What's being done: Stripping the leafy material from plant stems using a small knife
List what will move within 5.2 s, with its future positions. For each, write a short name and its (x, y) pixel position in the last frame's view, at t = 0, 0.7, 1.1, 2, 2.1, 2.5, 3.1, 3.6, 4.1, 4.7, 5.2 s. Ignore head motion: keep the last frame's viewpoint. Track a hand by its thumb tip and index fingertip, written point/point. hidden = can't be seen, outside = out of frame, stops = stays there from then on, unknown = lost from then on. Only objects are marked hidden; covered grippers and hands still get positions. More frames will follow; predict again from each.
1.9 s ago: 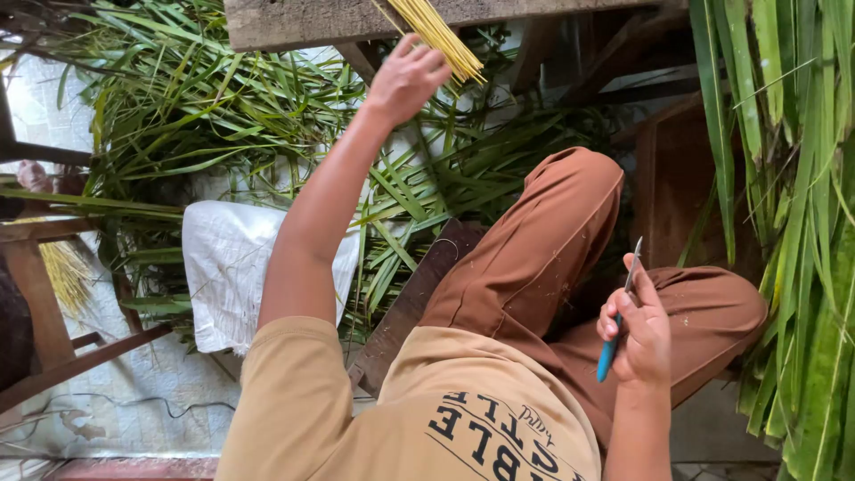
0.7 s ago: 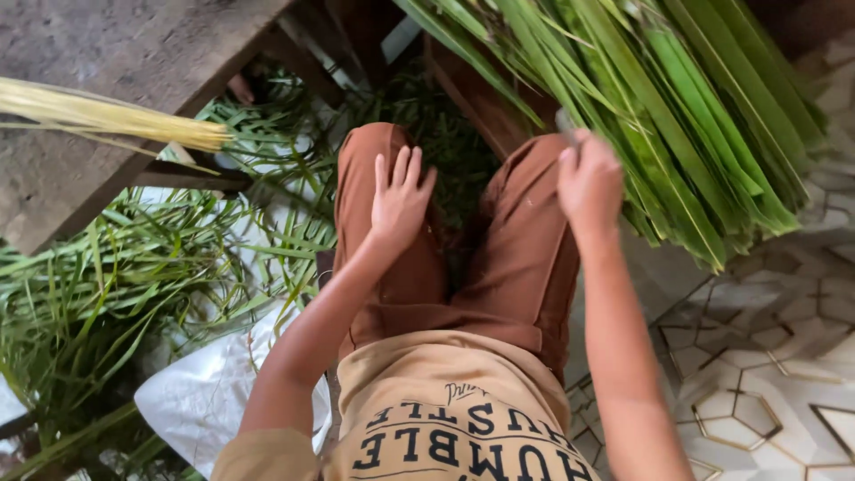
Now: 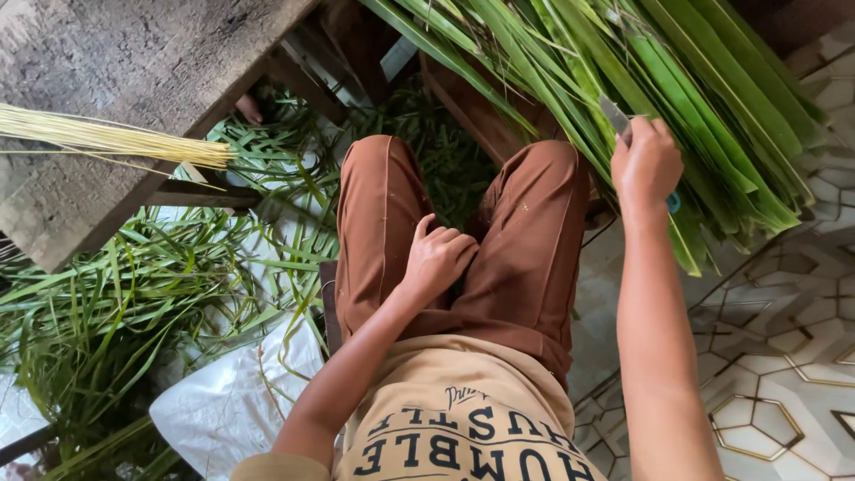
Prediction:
small knife with blue handle: (636, 147) (558, 152) (530, 151) (435, 260) (437, 261) (444, 257) (458, 257) (481, 239) (453, 241) (473, 246) (473, 237)
green palm leaflet with thin midrib: (594, 87) (537, 119) (505, 130) (495, 132) (499, 127) (479, 130) (479, 125) (484, 129) (483, 114) (502, 129) (497, 125)
left hand: (476, 245)/(470, 245) (463, 258)/(486, 256) (444, 282)/(453, 280) (429, 261)/(428, 259) (429, 261)/(431, 256) (429, 258)/(442, 260) (430, 273)/(427, 278) (429, 290)/(425, 286) (437, 265)/(428, 241) (439, 302)/(422, 223) (424, 287)/(430, 242)
right hand: (622, 139)/(629, 143) (540, 125)/(527, 125) (508, 132)/(501, 129) (439, 264)/(431, 239) (442, 270)/(443, 241) (455, 265)/(445, 238) (456, 262)/(448, 226) (476, 235)/(474, 196) (456, 252)/(452, 217) (470, 237)/(476, 198) (469, 230)/(474, 190)

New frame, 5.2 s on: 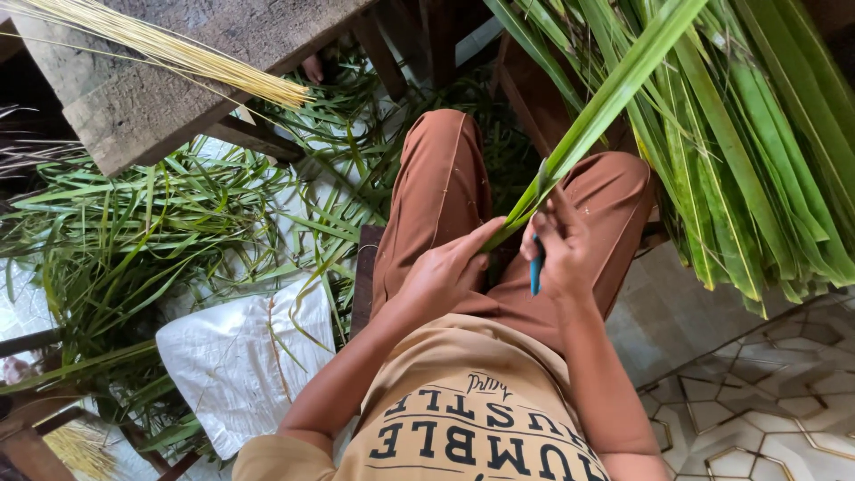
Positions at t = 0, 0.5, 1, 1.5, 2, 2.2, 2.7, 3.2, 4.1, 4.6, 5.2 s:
small knife with blue handle: (538, 224) (509, 240) (523, 231) (548, 217) (543, 227) (541, 224) (543, 229) (535, 231) (583, 199) (498, 251) (499, 259)
green palm leaflet with thin midrib: (597, 118) (588, 107) (586, 127) (587, 141) (559, 171) (544, 184) (515, 217) (498, 228) (457, 191) (492, 213) (496, 226)
left hand: (486, 259)/(506, 216) (500, 248)/(499, 192) (485, 267)/(487, 206) (474, 274)/(481, 225) (481, 263)/(492, 224) (480, 281)/(482, 224) (484, 259)/(493, 222) (485, 245)/(502, 222) (454, 203)/(467, 181) (484, 223)/(488, 217) (490, 223)/(487, 253)
right hand: (536, 217)/(551, 179) (507, 233)/(518, 198) (524, 224)/(537, 188) (548, 207)/(566, 171) (544, 214)/(560, 181) (541, 217)/(557, 180) (541, 220)/(561, 182) (535, 224)/(551, 187) (575, 203)/(586, 163) (492, 243)/(494, 202) (495, 264)/(497, 222)

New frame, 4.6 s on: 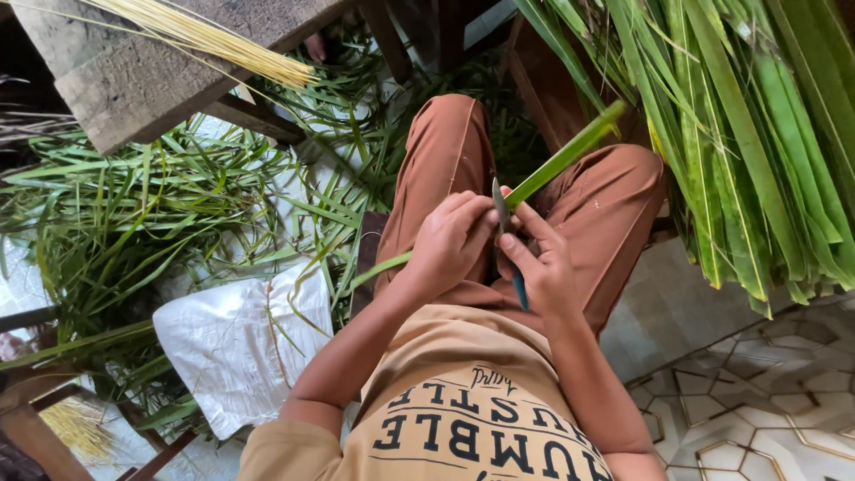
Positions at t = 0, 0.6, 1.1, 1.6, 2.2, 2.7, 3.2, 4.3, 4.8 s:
small knife with blue handle: (509, 243) (510, 252) (518, 253) (528, 247) (534, 235) (566, 217) (584, 158) (587, 201) (511, 255)
green palm leaflet with thin midrib: (505, 204) (509, 218) (514, 218) (524, 212) (509, 229) (487, 243) (470, 202) (478, 225) (491, 210)
left hand: (497, 215)/(501, 209) (505, 215)/(500, 246) (506, 214)/(502, 244) (519, 212)/(520, 239) (509, 250)/(518, 212) (481, 262)/(497, 230) (462, 212)/(477, 198) (466, 244)/(475, 231) (486, 222)/(489, 241)
right hand: (504, 235)/(507, 193) (505, 256)/(509, 214) (513, 255)/(513, 210) (522, 246)/(527, 203) (531, 227)/(542, 190) (565, 207)/(576, 160) (583, 165)/(605, 119) (588, 187)/(601, 140) (505, 248)/(508, 205)

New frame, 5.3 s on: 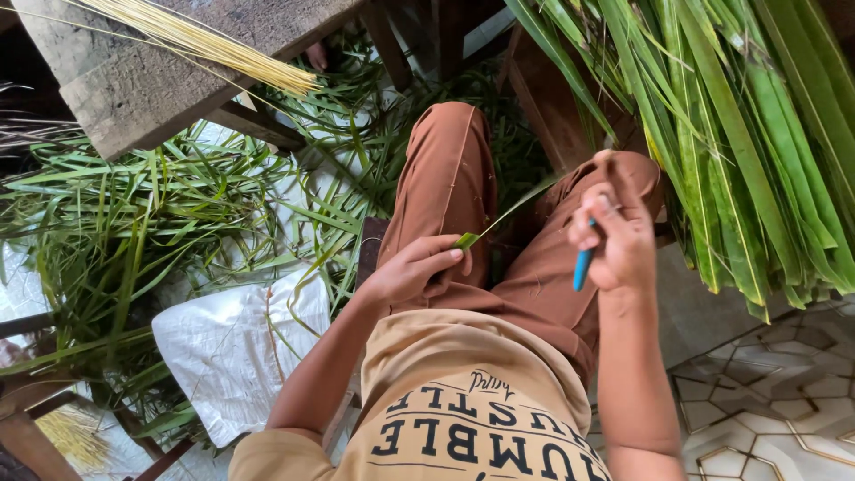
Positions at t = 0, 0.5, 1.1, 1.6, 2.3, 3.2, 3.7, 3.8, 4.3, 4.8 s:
small knife with blue handle: (593, 218) (511, 265) (611, 224) (531, 257) (503, 267) (523, 258) (548, 232) (571, 220) (508, 265) (579, 219)
green palm leaflet with thin midrib: (468, 240) (468, 242) (458, 234) (496, 231) (527, 227) (534, 215) (512, 225) (506, 231) (503, 216) (492, 228)
left hand: (456, 255)/(465, 269) (476, 250)/(485, 229) (450, 248)/(459, 231) (477, 248)/(485, 224) (496, 235)/(498, 240) (499, 252)/(513, 222) (487, 274)/(491, 224) (471, 270)/(485, 231) (471, 247)/(490, 210) (454, 256)/(473, 232)
right hand: (598, 200)/(611, 153) (508, 256)/(508, 213) (619, 200)/(636, 152) (526, 244)/(527, 200) (500, 265)/(495, 241) (515, 248)/(521, 214) (547, 220)/(550, 180) (568, 209)/(575, 168) (501, 255)/(505, 214) (579, 205)/(588, 160)

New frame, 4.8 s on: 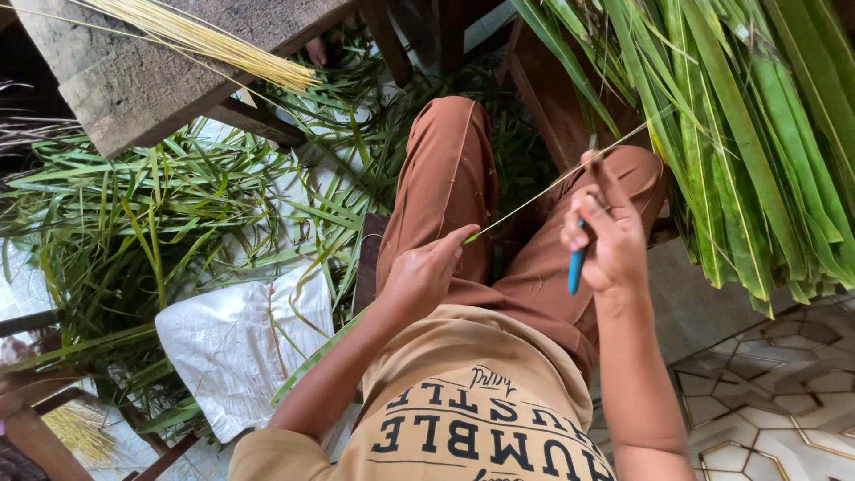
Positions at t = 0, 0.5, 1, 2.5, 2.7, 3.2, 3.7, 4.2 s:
small knife with blue handle: (583, 215) (521, 265) (563, 241) (512, 259) (529, 248) (508, 262) (512, 263) (525, 257)
green palm leaflet with thin midrib: (494, 224) (505, 219) (484, 232) (510, 205) (522, 203) (543, 193) (556, 205) (549, 196)
left hand: (456, 252)/(475, 228) (484, 243)/(493, 256) (465, 253)/(467, 263) (487, 229)/(490, 210) (483, 241)/(485, 218) (491, 231)/(493, 226) (496, 233)/(498, 250) (500, 246)/(511, 219)
right hand: (582, 201)/(592, 155) (517, 260)/(514, 216) (559, 226)/(568, 175) (511, 240)/(509, 202) (528, 234)/(529, 192) (504, 255)/(506, 206) (504, 258)/(501, 227) (520, 247)/(519, 212)

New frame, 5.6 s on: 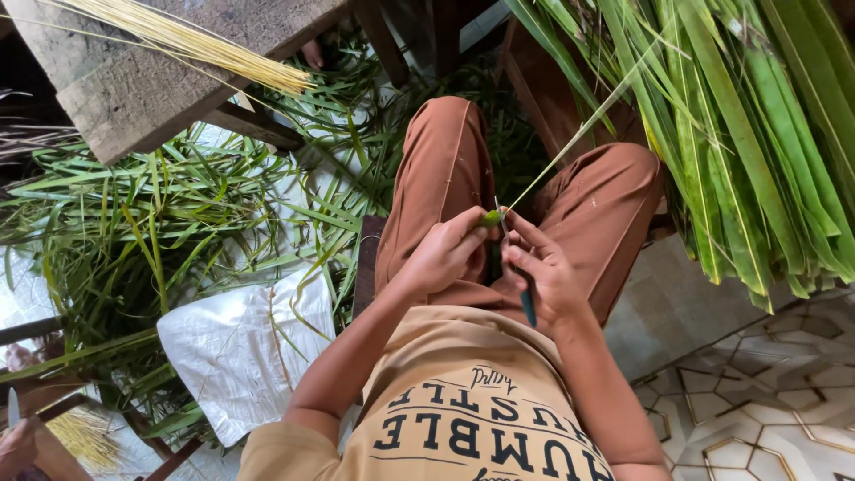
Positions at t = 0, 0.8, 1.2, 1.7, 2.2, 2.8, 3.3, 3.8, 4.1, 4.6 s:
small knife with blue handle: (514, 262) (512, 266) (576, 224) (538, 255) (522, 270) (522, 275) (594, 226) (574, 233) (515, 263) (547, 248)
green palm leaflet with thin midrib: (528, 190) (531, 198) (518, 207) (512, 207) (512, 210) (519, 205) (525, 203) (524, 197) (542, 193) (542, 168)
left hand: (486, 232)/(495, 230) (471, 243)/(485, 225) (452, 248)/(475, 223) (453, 244)/(482, 219) (454, 243)/(481, 219) (466, 246)/(473, 233) (455, 253)/(461, 252) (457, 245)/(467, 232) (483, 239)/(495, 214) (472, 234)/(478, 236)
right hand: (508, 250)/(508, 212) (509, 254)/(504, 215) (578, 209)/(576, 162) (534, 238)/(529, 194) (519, 255)/(507, 213) (514, 260)/(506, 214) (600, 209)/(603, 157) (577, 217)/(583, 169) (514, 249)/(514, 205) (551, 234)/(551, 187)

